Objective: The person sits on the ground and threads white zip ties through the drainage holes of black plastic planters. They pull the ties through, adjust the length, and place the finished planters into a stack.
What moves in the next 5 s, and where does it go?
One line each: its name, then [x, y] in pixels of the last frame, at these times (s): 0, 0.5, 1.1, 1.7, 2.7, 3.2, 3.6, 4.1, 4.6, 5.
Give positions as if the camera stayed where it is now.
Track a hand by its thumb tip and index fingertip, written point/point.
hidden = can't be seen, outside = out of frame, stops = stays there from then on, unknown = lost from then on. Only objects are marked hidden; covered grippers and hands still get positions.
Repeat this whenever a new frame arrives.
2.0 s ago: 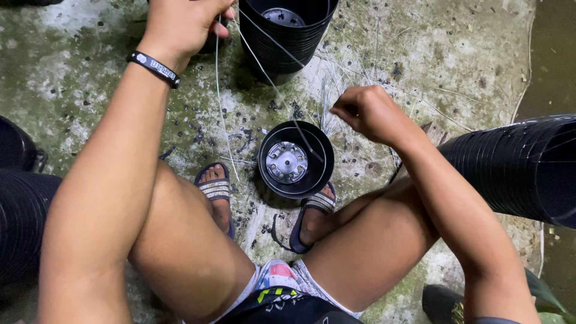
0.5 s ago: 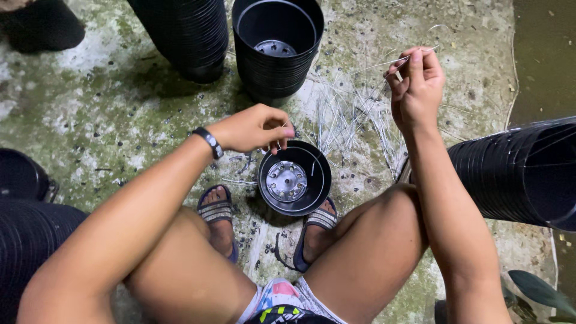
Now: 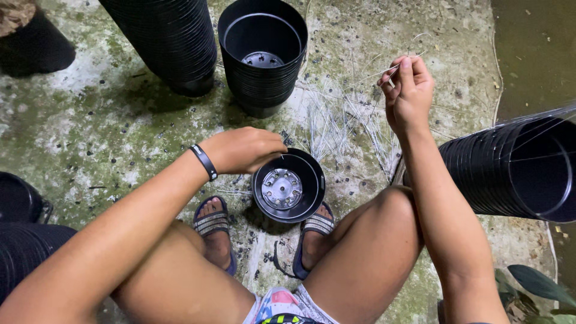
black plastic planter pot: [288, 185] [288, 185] [288, 185] [288, 185] [294, 165] [281, 157] [268, 177] [272, 153] [295, 158] [273, 145]
three-strand wire hanger with hook: [369, 76] [365, 89] [368, 78] [334, 72] [403, 44] [469, 18] outside outside outside outside
left hand: [275, 158]/[282, 151] [265, 132]/[270, 127] [283, 153]/[286, 153] [246, 130]/[243, 123] [290, 189]/[291, 188] [237, 195]/[251, 195] [266, 216]/[271, 212] [304, 201]/[304, 198] [266, 183]/[274, 158] [254, 178]/[260, 155]
right hand: [407, 59]/[399, 64] [402, 60]/[396, 65] [402, 61]/[392, 67] [384, 64]/[375, 66] [403, 62]/[402, 58] [520, 20]/[511, 23] outside outside outside outside

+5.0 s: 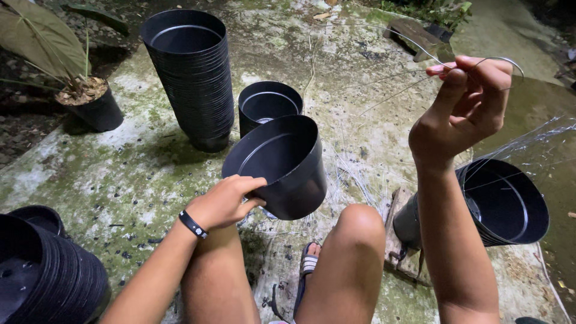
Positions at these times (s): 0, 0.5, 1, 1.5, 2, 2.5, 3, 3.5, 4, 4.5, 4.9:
black plastic planter pot: [277, 167] [295, 167] [311, 197] [272, 214] [286, 196] [294, 204] [295, 211] stops
three-strand wire hanger with hook: [428, 59] [432, 60] [435, 67] [437, 58] [440, 65] [413, 89] [384, 101] [380, 91] [312, 89] [317, 91] [320, 90]
left hand: [262, 205]/[267, 186] [264, 215]/[278, 213] [242, 205]/[249, 203] [228, 177]/[234, 171] [235, 171]/[240, 166] [242, 173]/[250, 170] [250, 159]/[262, 143] [269, 166]/[272, 173] [251, 155]/[255, 159] stops
right hand: [461, 66]/[463, 62] [472, 71]/[475, 68] [479, 83]/[485, 78] [484, 77]/[492, 72] [485, 82]/[495, 75] [473, 74]/[466, 70] [435, 76]/[431, 76] [429, 85]/[420, 57] [360, 189]/[346, 186] [358, 213]/[352, 203] [352, 190]/[350, 173]

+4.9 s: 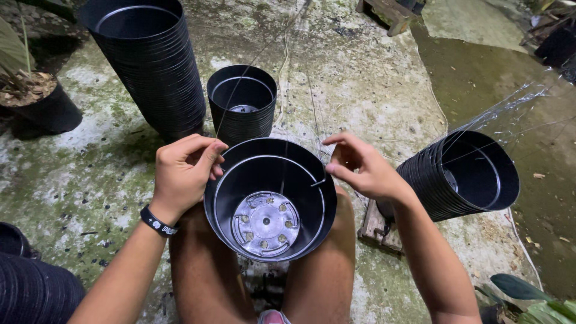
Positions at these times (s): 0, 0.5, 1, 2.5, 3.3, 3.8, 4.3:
black plastic planter pot: [270, 200] [270, 200] [257, 213] [243, 218] [243, 217] [244, 213] [260, 208]
three-strand wire hanger with hook: [286, 67] [279, 69] [262, 69] [200, 89] [203, 87] [208, 80] [271, 94]
left hand: [219, 144]/[225, 147] [219, 146]/[225, 148] [230, 159]/[235, 160] [211, 163]/[217, 165] [212, 163]/[218, 165] [211, 161]/[216, 163] [191, 163]/[195, 161]
right hand: [329, 171]/[326, 153] [339, 190]/[338, 190] [356, 175]/[356, 177] [323, 217]/[322, 218] [322, 214]/[323, 215] [314, 211]/[314, 208] [319, 198]/[326, 173]

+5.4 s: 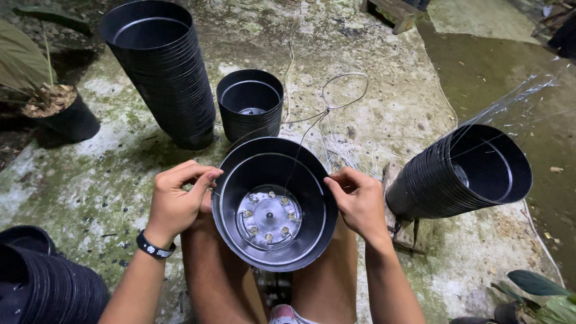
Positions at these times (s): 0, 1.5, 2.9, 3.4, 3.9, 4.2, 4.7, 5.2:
black plastic planter pot: [275, 204] [290, 208] [281, 229] stops
three-strand wire hanger with hook: [311, 126] [284, 100] [319, 148] [371, 176] [305, 136] [365, 173] [368, 184] [397, 201]
left hand: [214, 173]/[217, 170] [299, 157]/[301, 149] [305, 156]/[308, 151] [297, 157]/[295, 147] [292, 157]/[292, 154] stops
right hand: [328, 180]/[332, 180] [302, 165]/[300, 156] [308, 159]/[307, 155] [306, 158]/[307, 155] [300, 158]/[304, 156] [303, 157]/[300, 154] [303, 157]/[300, 155] [305, 163]/[298, 157]

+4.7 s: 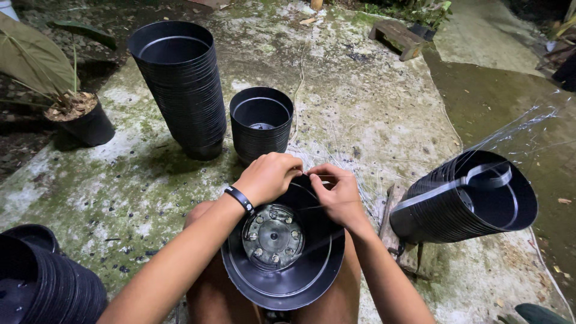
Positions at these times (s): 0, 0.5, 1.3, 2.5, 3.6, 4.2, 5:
black plastic planter pot: [283, 245] [283, 246] [283, 249] [280, 238] [264, 210] [274, 225] [269, 225]
three-strand wire hanger with hook: [373, 206] [402, 225] [349, 256] [342, 256] [267, 168] [271, 169] [268, 175]
left hand: [299, 173]/[298, 171] [297, 173]/[297, 172] [298, 176]/[301, 174] [211, 257]/[225, 249] [269, 221]/[262, 205] [275, 222]/[268, 200] [275, 224]/[269, 204]
right hand: [311, 176]/[308, 174] [313, 182]/[306, 176] [332, 196]/[311, 191] outside/[298, 321] [306, 206]/[306, 188] [311, 198]/[312, 188] [305, 196]/[304, 186]

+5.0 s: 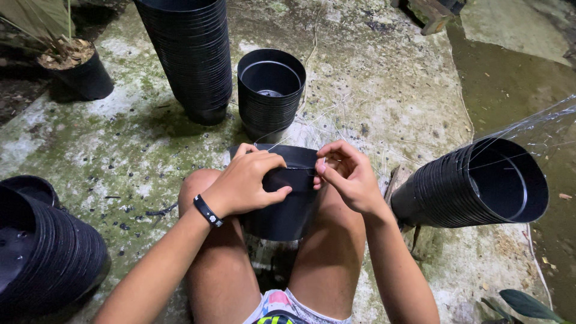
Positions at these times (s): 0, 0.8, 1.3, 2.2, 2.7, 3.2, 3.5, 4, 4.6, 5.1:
left hand: [287, 193]/[281, 172] [287, 194]/[281, 173] [287, 194]/[282, 173] [286, 194]/[282, 172] [286, 194]/[281, 173] [286, 195]/[282, 173] [287, 194]/[282, 173] [287, 197]/[282, 176] [288, 203]/[284, 182] [290, 205]/[285, 187]
right hand: [320, 166]/[320, 156] [321, 167]/[320, 156] [320, 167]/[320, 154] [320, 165]/[320, 152] [322, 164]/[321, 152] [320, 167]/[320, 153] [319, 167]/[319, 152] [321, 181]/[323, 158] [320, 189]/[317, 186] [323, 195]/[326, 192]

